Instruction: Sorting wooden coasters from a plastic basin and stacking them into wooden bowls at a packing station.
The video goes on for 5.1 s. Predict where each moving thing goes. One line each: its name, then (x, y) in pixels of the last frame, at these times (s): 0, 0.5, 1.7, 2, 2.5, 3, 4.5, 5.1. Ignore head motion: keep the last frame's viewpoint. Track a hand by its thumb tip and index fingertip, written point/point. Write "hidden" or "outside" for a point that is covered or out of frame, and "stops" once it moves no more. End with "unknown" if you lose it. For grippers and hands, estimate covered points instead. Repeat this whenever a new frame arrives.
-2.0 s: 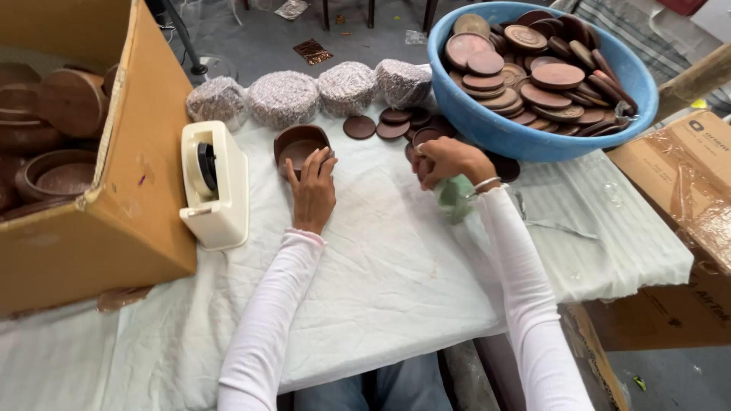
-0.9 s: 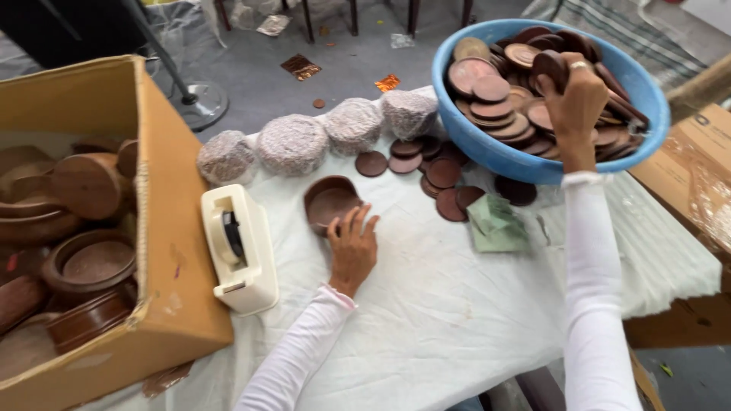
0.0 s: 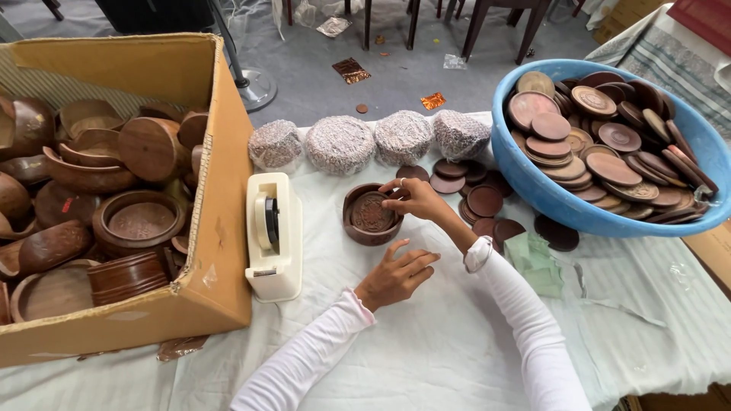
dark carved wooden coaster: (372, 212) (371, 213) (574, 132) stops
small stack of wooden coasters: hidden hidden hidden hidden hidden (573, 163) (385, 206) (400, 193)
left hand: (427, 273)/(428, 272) (427, 272)/(428, 269) (406, 257)/(408, 251) (408, 257)/(409, 251) (409, 256)/(411, 250) (410, 257)/(412, 251) (367, 205)/(369, 197) (349, 216)/(350, 204)
right hand: (384, 204)/(382, 191) (385, 209)/(386, 192) (633, 138)/(656, 109) (568, 195)/(558, 163) (576, 188)/(555, 157) (544, 171)/(560, 145) (387, 236)/(385, 180) (397, 221)/(404, 166)

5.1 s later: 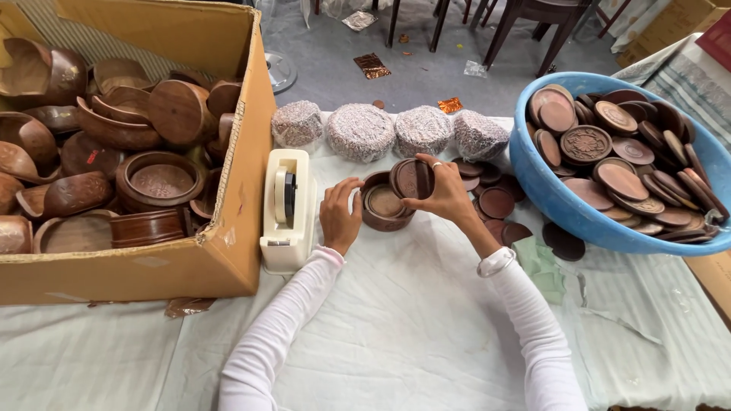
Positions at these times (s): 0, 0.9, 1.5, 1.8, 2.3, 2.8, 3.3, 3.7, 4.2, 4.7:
green cloth: (539, 268) (539, 268) (539, 268) (539, 268) (539, 268) (554, 306) (710, 362) (697, 381) (650, 350) (533, 239)
small stack of wooden coasters: (411, 179) (391, 199) (388, 197) (385, 197) (384, 199) (377, 195) (565, 125) (582, 152) stops
left hand: (359, 195)/(361, 184) (364, 194)/(362, 195) (364, 190)/(364, 186) (357, 188)/(357, 197) stops
right hand: (405, 206)/(419, 154) (413, 183)/(423, 164) (408, 191)/(413, 178) (407, 190)/(411, 178) (402, 193)/(410, 177) (385, 196)/(403, 168) (581, 128)/(630, 111) (729, 170)/outside (642, 349)/(659, 330) (527, 252)/(525, 232)

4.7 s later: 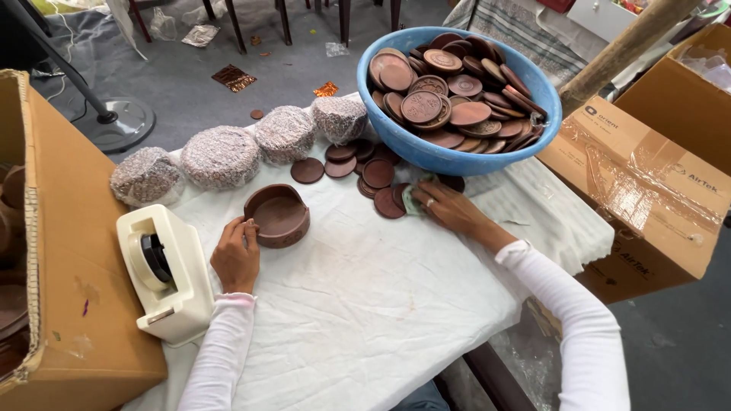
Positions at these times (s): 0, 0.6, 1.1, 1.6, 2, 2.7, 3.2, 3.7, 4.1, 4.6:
green cloth: (416, 199) (410, 175) (424, 177) stops
bunch of dark wooden coasters: hidden hidden hidden hidden (458, 46) (457, 43) (447, 40) (433, 64) (415, 72) (423, 89)
right hand: (425, 208)/(415, 192) (425, 202)/(412, 172) (487, 134)/(480, 111) (484, 116)/(473, 98) (464, 53)/(473, 23) (470, 60)/(474, 36) (469, 42)/(465, 40) (452, 77)/(443, 60) (424, 65)/(426, 57) (465, 8)/(467, 13)

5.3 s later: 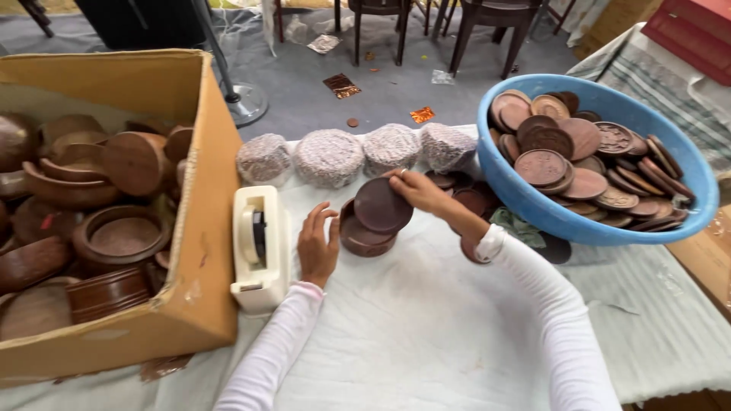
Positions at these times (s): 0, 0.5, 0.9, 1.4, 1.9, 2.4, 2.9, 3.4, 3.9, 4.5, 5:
large dark purple-brown coaster: (383, 205) (362, 220) (365, 205) (578, 110) (627, 139) (641, 161) stops
handful of carved wooden coasters: hidden hidden hidden hidden hidden hidden (598, 129) (621, 130) (607, 123) hidden hidden
flower-carved reddish coaster: hidden hidden hidden hidden hidden hidden hidden (564, 139) (540, 142) (570, 104) (370, 220)
left hand: (337, 218)/(334, 216) (339, 221)/(336, 217) (343, 222)/(338, 210) (365, 245)/(353, 225) (356, 237)/(336, 223) (355, 235)/(338, 221) (354, 233)/(338, 219) (356, 233)/(341, 219) (356, 233)/(342, 219) (358, 233)/(342, 219) (349, 232)/(328, 203)
right hand: (390, 181)/(382, 180) (382, 212)/(385, 197) (387, 193)/(384, 189) (597, 116)/(611, 113) (627, 129)/(659, 125) (525, 154)/(536, 116) (541, 143)/(552, 129) (632, 123)/(652, 137) (524, 151)/(536, 133) (581, 109)/(588, 104) (399, 230)/(384, 222)

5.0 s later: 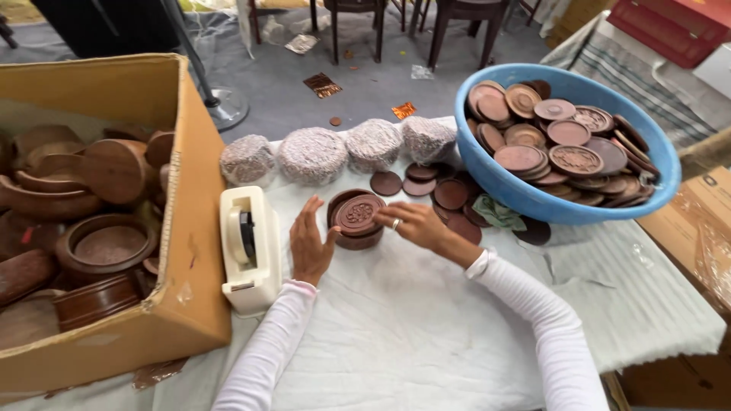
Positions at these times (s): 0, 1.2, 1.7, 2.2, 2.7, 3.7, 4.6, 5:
flower-carved reddish coaster: (359, 213) (355, 212) (358, 212) (364, 210) (362, 213) (549, 107) stops
plain brown wooden coaster: hidden hidden hidden hidden hidden hidden (587, 125) (544, 147)
left hand: (339, 226)/(316, 198) (334, 216)/(327, 210) (339, 219)/(330, 209) (360, 237)/(329, 198) (358, 240)/(328, 202) (354, 239)/(330, 199) (354, 239)/(330, 201) (352, 238)/(333, 208)
right hand: (387, 222)/(372, 214) (381, 210)/(379, 213) (386, 209)/(382, 214) (382, 228)/(367, 213) (383, 224)/(368, 214) (578, 130)/(597, 115) (579, 134)/(605, 140) (596, 119)/(608, 131)

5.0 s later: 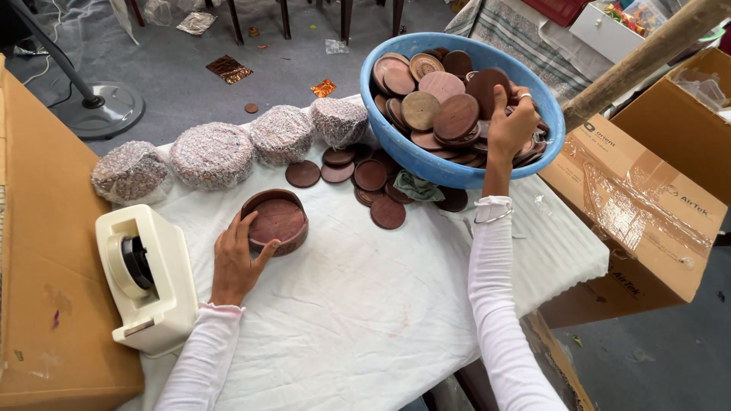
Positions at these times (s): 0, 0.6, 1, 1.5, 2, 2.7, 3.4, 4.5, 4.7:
small tan wooden coaster: (420, 111) (420, 111) (420, 111) (420, 111) (399, 117) (254, 255) (245, 241) (273, 225) (273, 226)
small dark wooden coaster: (488, 91) (457, 95) (416, 118) (416, 119) (428, 118) (278, 226) (325, 187) (304, 187) (328, 183)
left hand: (279, 242)/(252, 212) (278, 239)/(252, 214) (279, 239)/(250, 211) (279, 241)/(243, 206) (280, 241)/(249, 208) (265, 243)/(265, 219) (255, 234)/(251, 217) (265, 235)/(249, 227) (268, 237)/(252, 220)
right hand: (493, 86)/(505, 96) (457, 91)/(497, 59) (411, 114)/(414, 80) (400, 123)/(391, 89) (414, 132)/(413, 95) (287, 228)/(277, 223) (311, 169)/(318, 161) (315, 171)/(313, 162) (329, 160)/(326, 155)

